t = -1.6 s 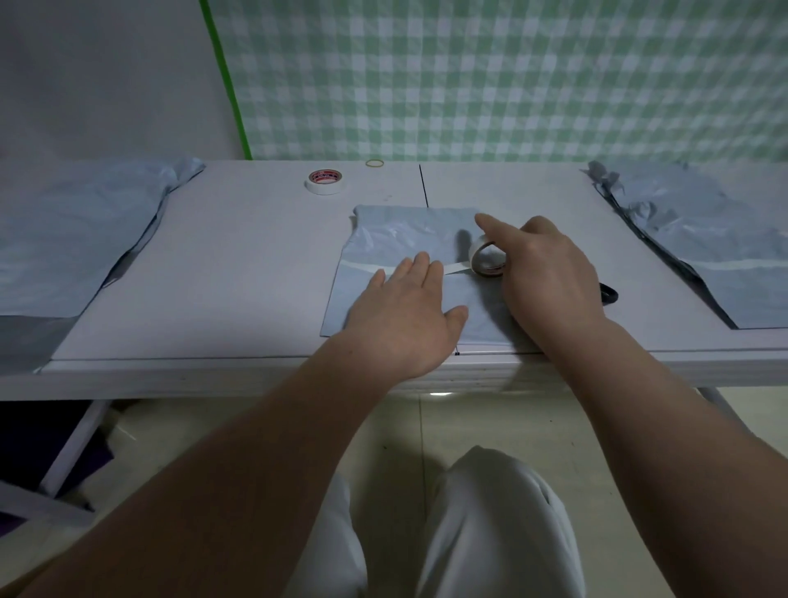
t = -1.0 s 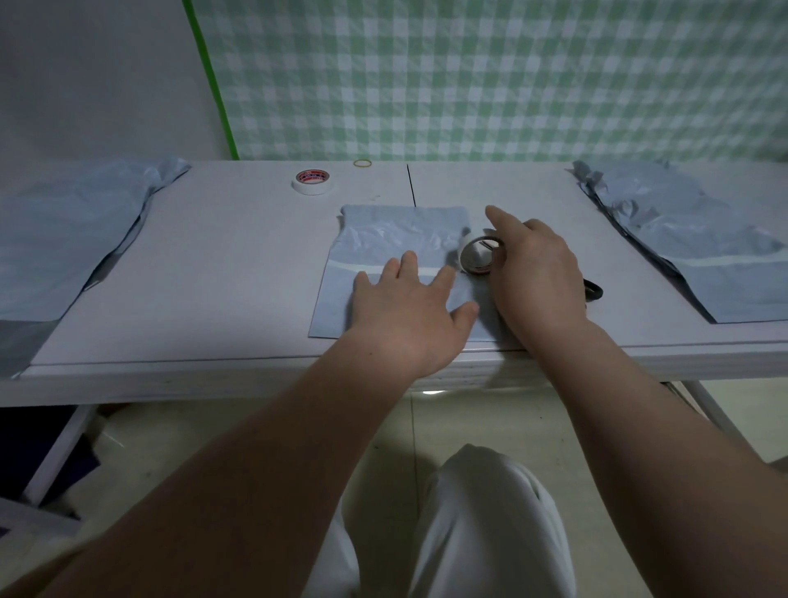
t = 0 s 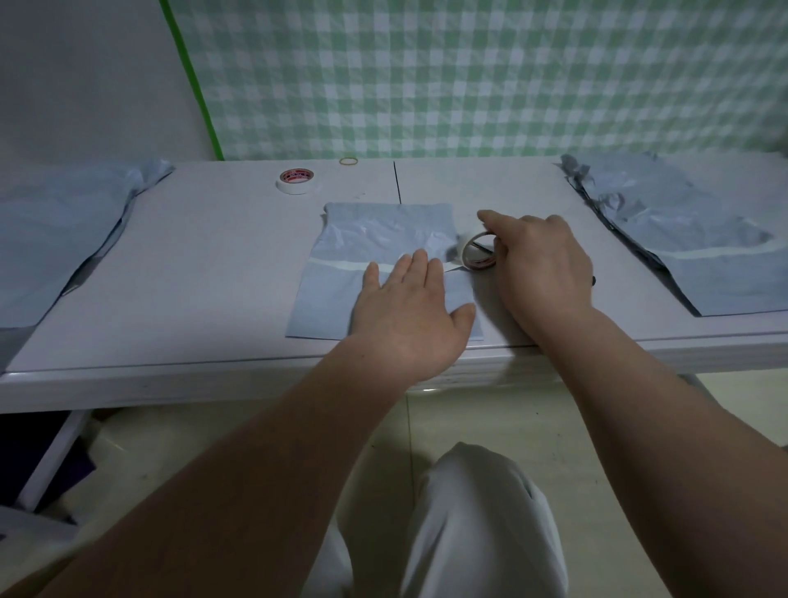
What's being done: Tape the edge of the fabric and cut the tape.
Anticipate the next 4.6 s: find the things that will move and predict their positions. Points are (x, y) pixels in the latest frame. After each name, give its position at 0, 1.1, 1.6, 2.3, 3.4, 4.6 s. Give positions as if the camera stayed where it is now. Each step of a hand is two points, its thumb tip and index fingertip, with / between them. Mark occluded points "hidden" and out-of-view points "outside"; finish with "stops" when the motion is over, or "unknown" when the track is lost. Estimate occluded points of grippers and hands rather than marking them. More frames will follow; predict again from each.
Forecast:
white tape roll: (479, 250) (481, 251) (477, 247) (458, 242) (454, 245) (445, 245)
black-handled scissors: (593, 281) (593, 281) (593, 281) (593, 281) (593, 281) (523, 272)
left hand: (467, 296)/(434, 250) (478, 293)/(460, 253) (475, 293)/(458, 256) (425, 282)/(427, 249) (383, 241)/(382, 224) (426, 245)/(432, 240)
right hand: (512, 236)/(483, 204) (510, 243)/(487, 210) (503, 232)/(493, 217) (459, 255)/(477, 204) (469, 251)/(476, 199) (559, 275)/(546, 254)

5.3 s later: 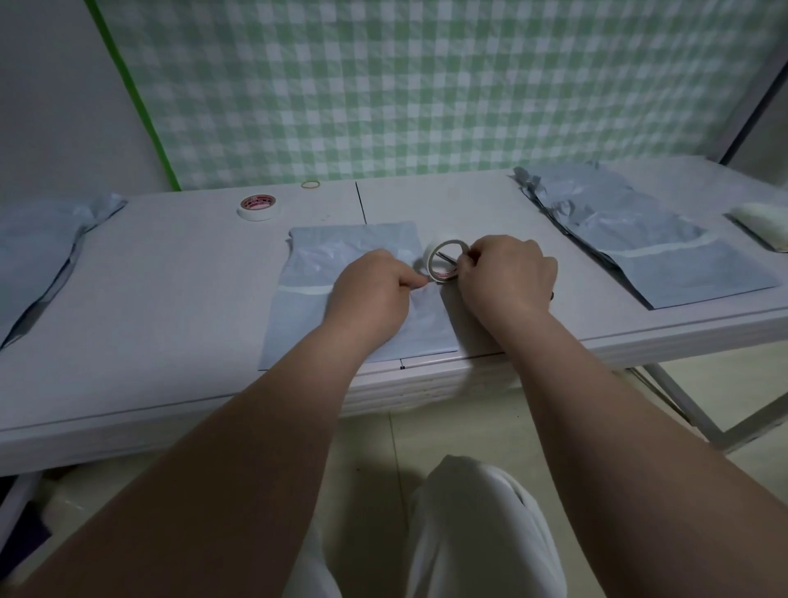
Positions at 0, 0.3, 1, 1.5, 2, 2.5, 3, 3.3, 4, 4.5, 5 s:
white tape roll: (446, 259) (453, 256) (414, 251) (399, 254) (397, 251) (398, 253) (399, 253) (399, 254) (398, 254) (391, 249) (334, 208)
black-handled scissors: (448, 260) (448, 260) (474, 277) (494, 289) (489, 262) (456, 309) (449, 309) (448, 308) (449, 309) (475, 293) (490, 285)
left hand: (401, 275)/(425, 271) (400, 276)/(423, 273) (412, 257)/(410, 271) (388, 249)/(391, 269) (385, 258)/(394, 258) (389, 257)/(398, 259) (389, 256)/(398, 261) (388, 257)/(397, 259) (386, 256)/(397, 259) (379, 251)/(391, 251) (340, 206)/(342, 228)
right hand: (471, 245)/(473, 261) (479, 241)/(480, 251) (432, 229)/(432, 215) (534, 292)/(542, 289) (470, 272)/(486, 296) (465, 297)/(446, 351) (444, 291)/(439, 336) (441, 289)/(442, 330) (438, 294)/(447, 326) (462, 286)/(474, 316) (513, 291)/(531, 298)

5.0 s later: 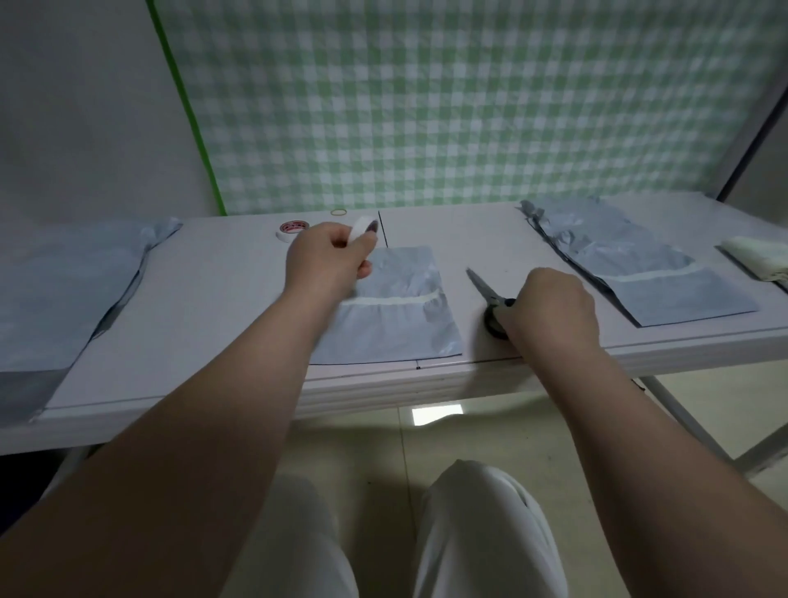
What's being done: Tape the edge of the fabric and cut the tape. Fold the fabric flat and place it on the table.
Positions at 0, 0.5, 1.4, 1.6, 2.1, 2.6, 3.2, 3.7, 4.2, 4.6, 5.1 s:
white tape roll: (363, 233) (323, 259) (259, 301) stops
gray-blue plastic mailer with tape strip: (388, 302) (388, 302) (388, 302) (375, 301) (378, 303) (368, 294) (439, 217) (500, 216) (503, 226) (487, 236) (488, 229)
left hand: (369, 232)/(370, 250) (256, 304)/(265, 292) (372, 311)/(372, 293) (365, 312)/(364, 292) (321, 293)/(336, 273) (347, 274)/(348, 257) (417, 210)/(413, 195) (496, 218)/(481, 185) (461, 228)/(475, 221) (484, 237)/(479, 217) (470, 240)/(460, 228)
right hand: (514, 307)/(529, 312) (407, 307)/(405, 313) (409, 308)/(409, 305) (407, 300)/(413, 310) (426, 289)/(426, 284) (410, 273)/(405, 260) (467, 201)/(451, 191) (535, 215)/(513, 200) (547, 204)/(549, 204) (502, 229)/(510, 218) (484, 219)/(498, 235)

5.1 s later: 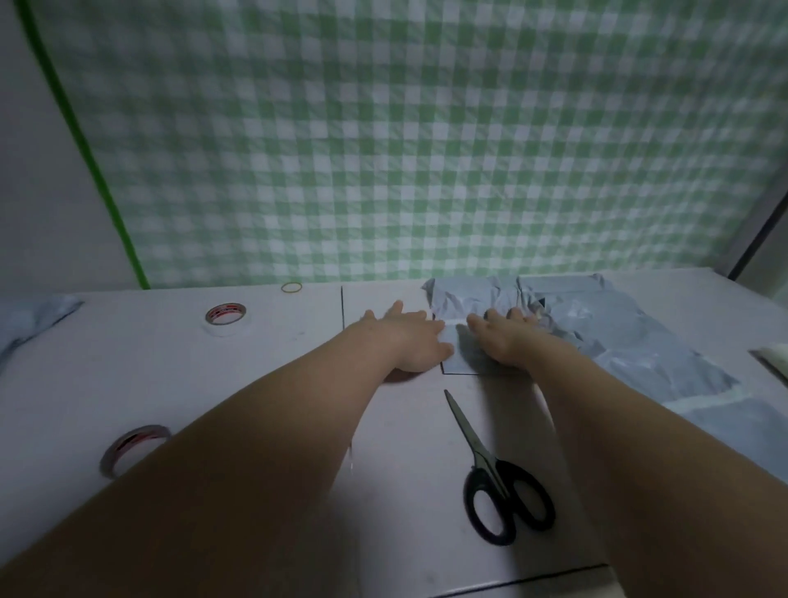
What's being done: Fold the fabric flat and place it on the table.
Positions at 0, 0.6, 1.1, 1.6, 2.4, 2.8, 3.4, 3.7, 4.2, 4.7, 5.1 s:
white tape roll: (134, 450) (134, 450) (140, 435) (93, 416) stops
gray-blue plastic mailer: (25, 324) (25, 324) outside outside (286, 575) (319, 518) (290, 516) (289, 509) (272, 462) (289, 581) outside
left hand: (451, 340)/(439, 317) (24, 402)/(55, 373) outside outside (320, 463)/(343, 472) (314, 460)/(294, 471) (269, 576)/(244, 527) (245, 490)/(235, 477) (162, 426)/(168, 418) outside (216, 494)/(236, 482)
right hand: (469, 311)/(486, 323) (221, 374)/(228, 379) (121, 429)/(160, 421) (90, 364)/(92, 408) (317, 384)/(286, 432) (355, 431)/(372, 349) (335, 534)/(331, 519) (350, 469)/(351, 447) (416, 403)/(371, 378) (426, 578)/(380, 529) (315, 551)/(346, 517)

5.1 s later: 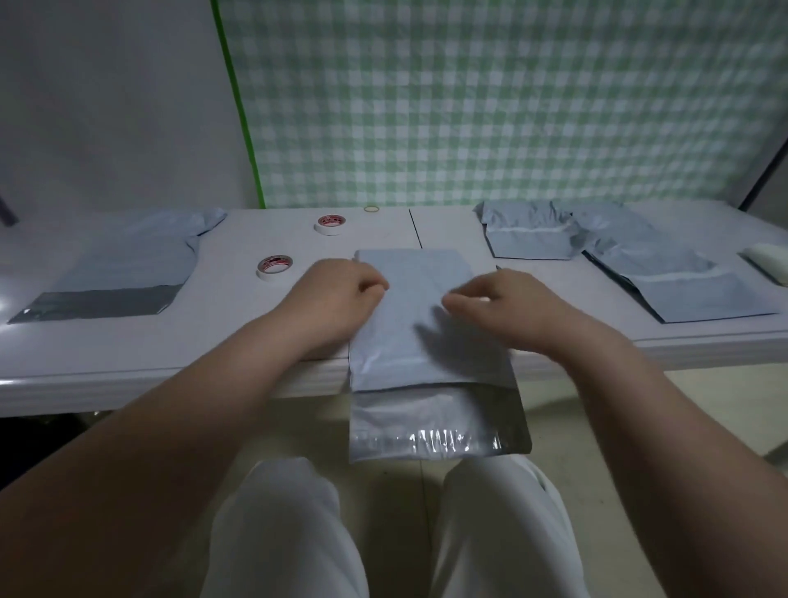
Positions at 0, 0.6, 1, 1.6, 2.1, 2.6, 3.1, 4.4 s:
gray-blue plastic mailer: (428, 351) (421, 326) (422, 325) (424, 330) (426, 330) (425, 311) (425, 290) (419, 290)
left hand: (379, 281)/(382, 286) (411, 279)/(423, 252) (410, 288)/(412, 258) (406, 328)/(427, 305) (347, 373)/(402, 330) (361, 325)/(378, 327) (362, 293)/(353, 320) (350, 334)/(360, 329)
right hand: (442, 296)/(449, 302) (402, 279)/(413, 252) (412, 282)/(415, 258) (437, 310)/(426, 293) (494, 345)/(467, 334) (520, 359)/(475, 330) (490, 296)/(505, 328) (483, 302)/(488, 313)

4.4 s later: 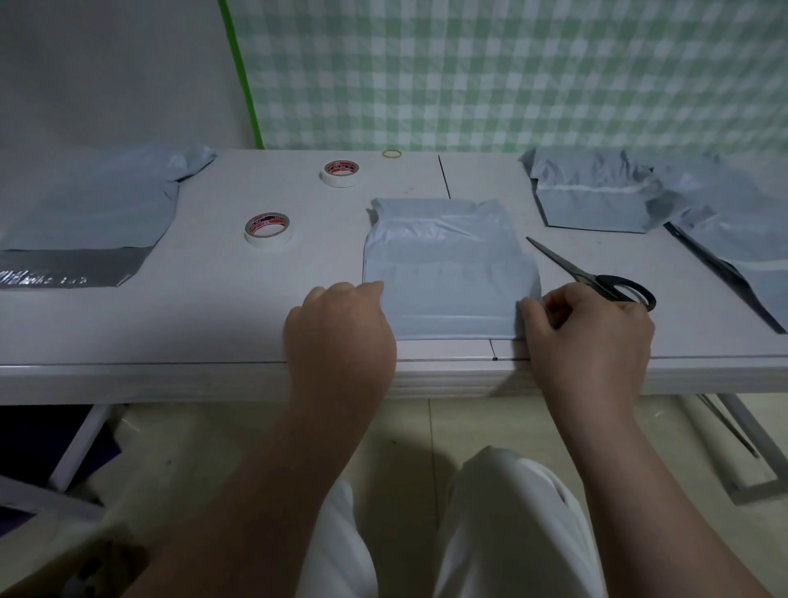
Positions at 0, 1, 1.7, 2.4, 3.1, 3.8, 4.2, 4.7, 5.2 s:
left hand: (356, 322)/(370, 315) (372, 302)/(362, 314) (384, 313)/(380, 299) (408, 325)/(393, 273) (465, 367)/(477, 364) (408, 369)/(413, 363) (359, 381)/(363, 365) (349, 386)/(362, 366) (343, 396)/(359, 362)
right hand: (534, 290)/(537, 304) (532, 286)/(538, 299) (530, 288)/(543, 283) (461, 337)/(453, 337) (546, 350)/(537, 339) (515, 362)/(500, 347) (528, 361)/(514, 349) (416, 385)/(406, 353) (510, 367)/(503, 354)

